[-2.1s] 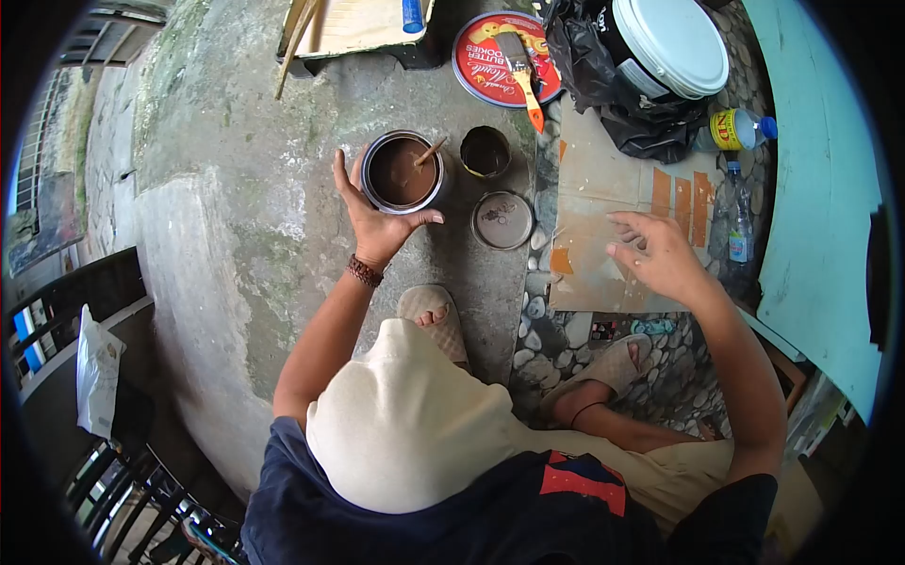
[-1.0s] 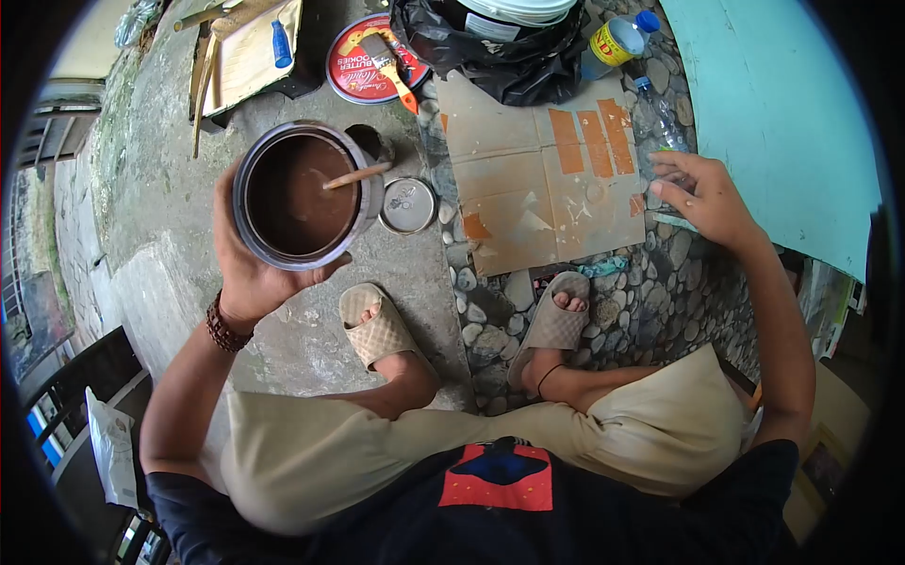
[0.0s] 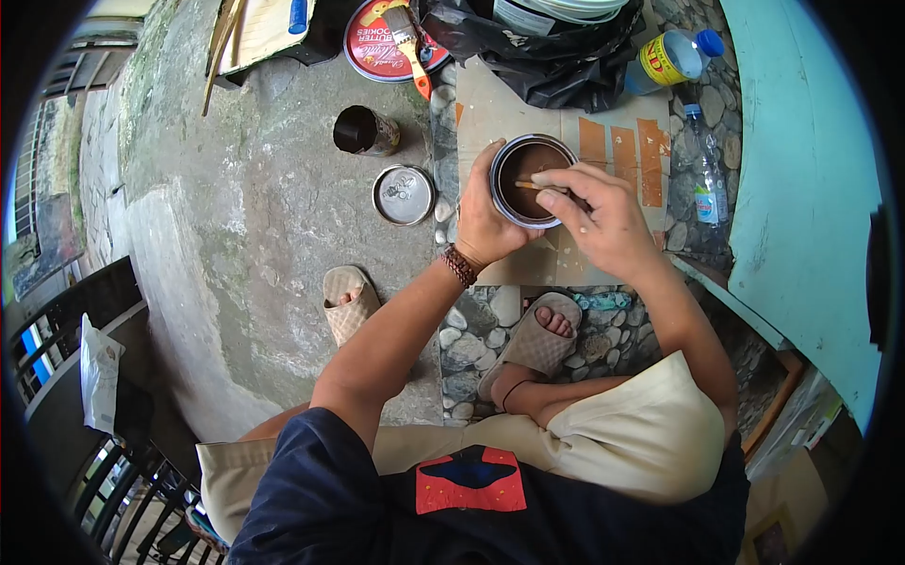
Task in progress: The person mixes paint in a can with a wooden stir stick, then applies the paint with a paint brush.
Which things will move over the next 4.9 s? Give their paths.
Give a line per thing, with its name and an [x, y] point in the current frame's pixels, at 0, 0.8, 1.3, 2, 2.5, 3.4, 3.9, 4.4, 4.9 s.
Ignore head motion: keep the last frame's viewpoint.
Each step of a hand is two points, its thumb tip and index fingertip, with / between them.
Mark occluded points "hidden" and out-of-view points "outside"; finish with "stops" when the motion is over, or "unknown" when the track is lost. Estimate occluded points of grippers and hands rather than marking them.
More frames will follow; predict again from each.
wooden stir stick: [544, 188] [570, 170] [533, 178] [530, 174] [545, 205] [599, 207] [592, 215] [528, 189] [544, 204]
left hand: [554, 216]/[502, 142] [548, 239]/[488, 159] [530, 231]/[485, 172] [535, 230]/[495, 180] [517, 229]/[487, 181] [501, 232]/[478, 183] [509, 229]/[487, 184] [508, 224]/[489, 179] [471, 206]/[458, 183]
right hand: [546, 199]/[543, 181] [582, 183]/[580, 172] [548, 176]/[549, 166] [538, 171]/[535, 158] [556, 191]/[555, 181] [680, 209]/[665, 200] [629, 209]/[631, 198] [540, 190]/[534, 177] [554, 197]/[548, 189]

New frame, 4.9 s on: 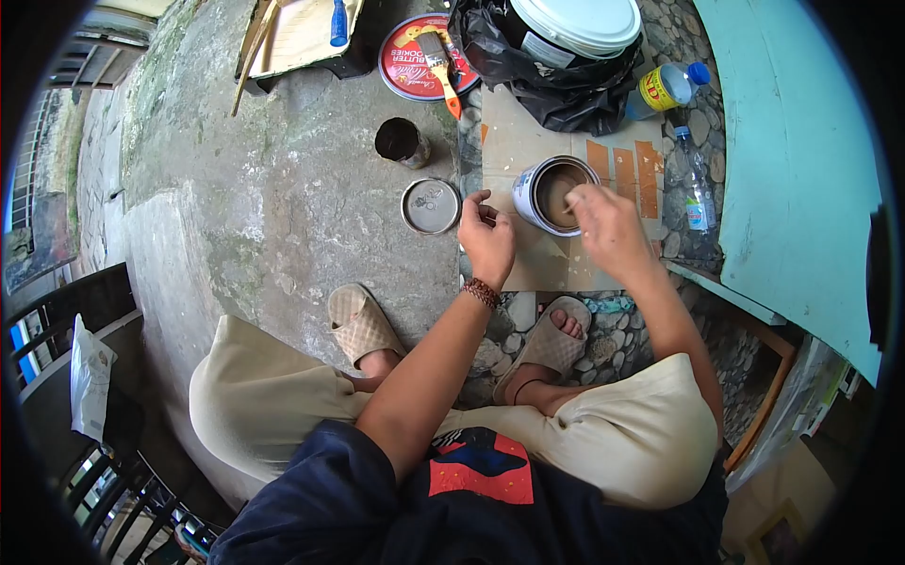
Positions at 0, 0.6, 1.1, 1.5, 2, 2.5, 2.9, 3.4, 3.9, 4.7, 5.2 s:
wooden stir stick: [570, 208] [572, 209] [575, 207] [578, 206] [568, 198] [557, 190] [561, 187] [565, 183] [577, 205] [578, 173] [557, 206]
left hand: [499, 214]/[487, 194] [506, 223]/[495, 197] [516, 233]/[506, 204] [512, 236]/[502, 213] [499, 231]/[486, 217] [555, 399]/[550, 380] outside outside [528, 263]/[513, 240] [550, 244]/[524, 174] [551, 245]/[521, 174]
right hand: [579, 201]/[573, 195] [580, 193]/[577, 186] [584, 175]/[582, 164] [589, 186]/[590, 182] [589, 172]/[587, 162] [568, 191]/[565, 185] [594, 176]/[593, 171] [580, 186]/[580, 179] [580, 192]/[580, 185] [583, 179]/[577, 166] [564, 199]/[559, 195]

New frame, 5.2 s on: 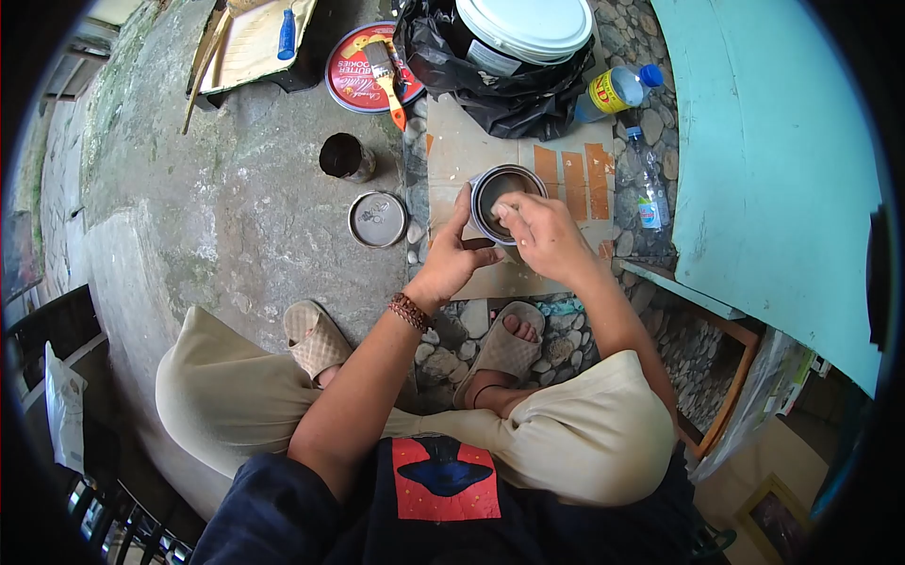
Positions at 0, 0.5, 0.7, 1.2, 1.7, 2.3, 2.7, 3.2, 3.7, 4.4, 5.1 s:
wooden stir stick: [501, 218] [522, 213] [512, 187] [490, 215] [516, 217] [514, 218] [493, 203] [512, 217] [508, 198] [528, 195] [502, 219]
right hand: [507, 211]/[502, 206] [531, 188]/[529, 184] [521, 185]/[516, 174] [499, 212]/[495, 203] [521, 196]/[520, 189] [522, 197]/[523, 190] [505, 205]/[498, 198] [520, 210]/[514, 202] [522, 203]/[514, 192] [533, 201]/[530, 192] [512, 207]/[507, 201]

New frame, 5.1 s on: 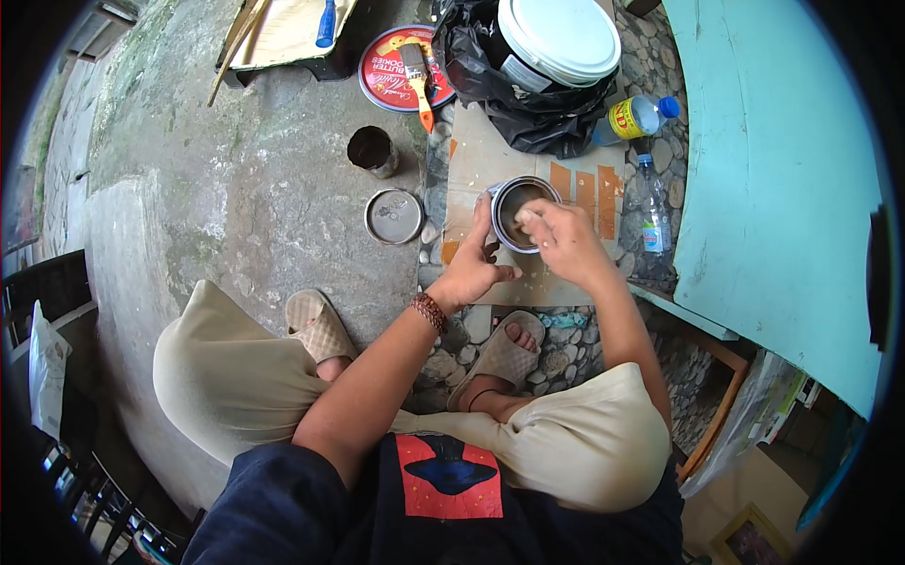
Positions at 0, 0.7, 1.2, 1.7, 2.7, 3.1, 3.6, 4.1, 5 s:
wooden stir stick: [522, 226] [528, 193] [519, 228] [546, 196] [526, 230] [527, 208] [524, 228] [539, 201] [547, 204]
small tin can with yellow label: [373, 151] [373, 151] [373, 151] [373, 151] [373, 151] [373, 151] [373, 151] [373, 151] [489, 97]
left hand: [512, 272]/[480, 190] [517, 272]/[483, 192] [515, 272]/[481, 191] [512, 273]/[481, 193] [504, 272]/[478, 195] [502, 266]/[475, 202] [501, 270]/[478, 204] [420, 213]/[379, 192] [513, 118]/[461, 53]
right hand: [532, 216]/[528, 209] [538, 192]/[534, 185] [527, 218]/[522, 213] [548, 196]/[544, 192] [534, 229]/[529, 222] [533, 209]/[529, 203] [529, 232]/[527, 222] [546, 202]/[544, 197] [554, 203]/[553, 196]

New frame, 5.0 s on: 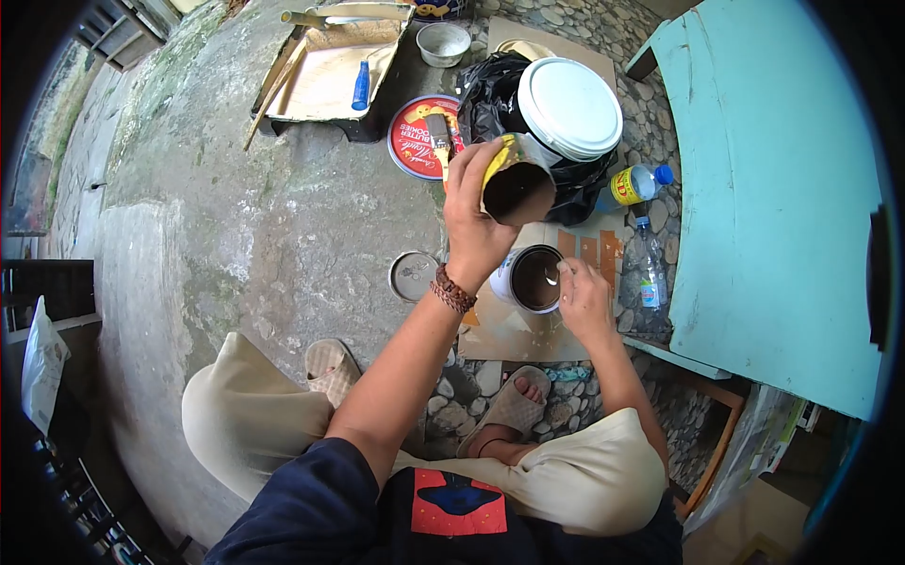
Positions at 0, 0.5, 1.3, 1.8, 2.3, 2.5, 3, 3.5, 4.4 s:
wooden stir stick: [557, 270] hidden hidden hidden hidden [554, 275] [532, 289] [551, 283] [616, 299]
small tin can with yellow label: [516, 181] [558, 205] [578, 219] [566, 215] [554, 216] [546, 208] [461, 210] [467, 211] [460, 214]
left hand: [534, 198]/[497, 142] [580, 237]/[552, 165] [601, 254]/[572, 176] [600, 253]/[568, 175] [581, 250]/[549, 175] [560, 245]/[536, 177] [471, 239]/[456, 195] [475, 235]/[461, 197] [461, 238]/[449, 194]
right hand: [563, 269]/[562, 263] [547, 278]/[542, 274] [555, 283]/[553, 273] [551, 274]/[544, 253] [551, 281]/[548, 273] [558, 270]/[556, 266] [545, 276]/[541, 276] [559, 275]/[559, 271] [676, 311]/[661, 299]

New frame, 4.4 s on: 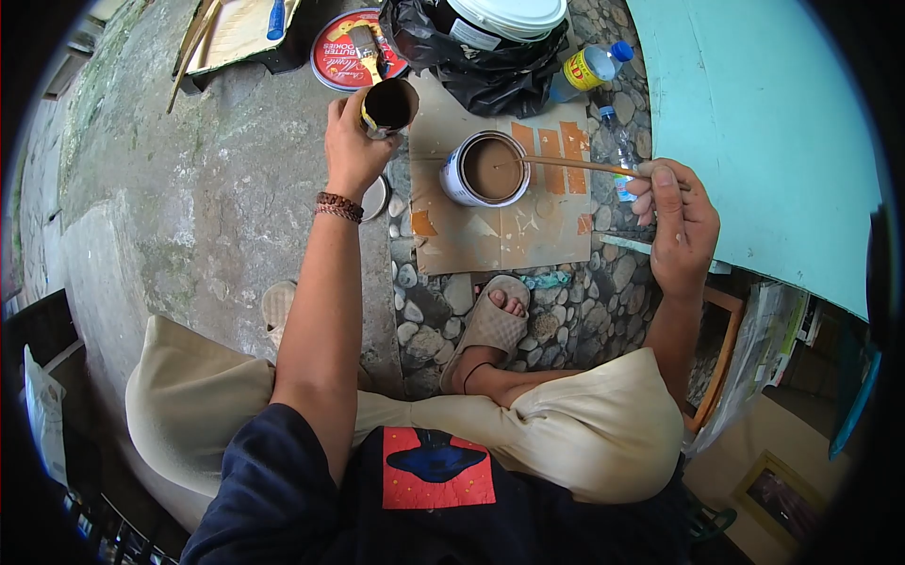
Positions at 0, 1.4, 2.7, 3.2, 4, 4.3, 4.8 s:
wooden stir stick: [584, 165] [580, 173] [584, 98] [511, 88] [511, 81] [505, 74] [503, 79]
small tin can with yellow label: [389, 109] [473, 120] [501, 117] [485, 112] [474, 92] stops
left hand: [396, 137]/[373, 91] [447, 138]/[458, 95] [487, 153]/[504, 84] [481, 154]/[484, 84] [455, 130]/[452, 63] [455, 131]/[448, 65] [462, 128]/[445, 63]
right hand: [663, 173]/[642, 163] [646, 191]/[633, 189] [649, 90]/[633, 87] [521, 80]/[516, 70] [534, 51]/[531, 59] [531, 54]/[525, 63] [522, 50]/[518, 56]

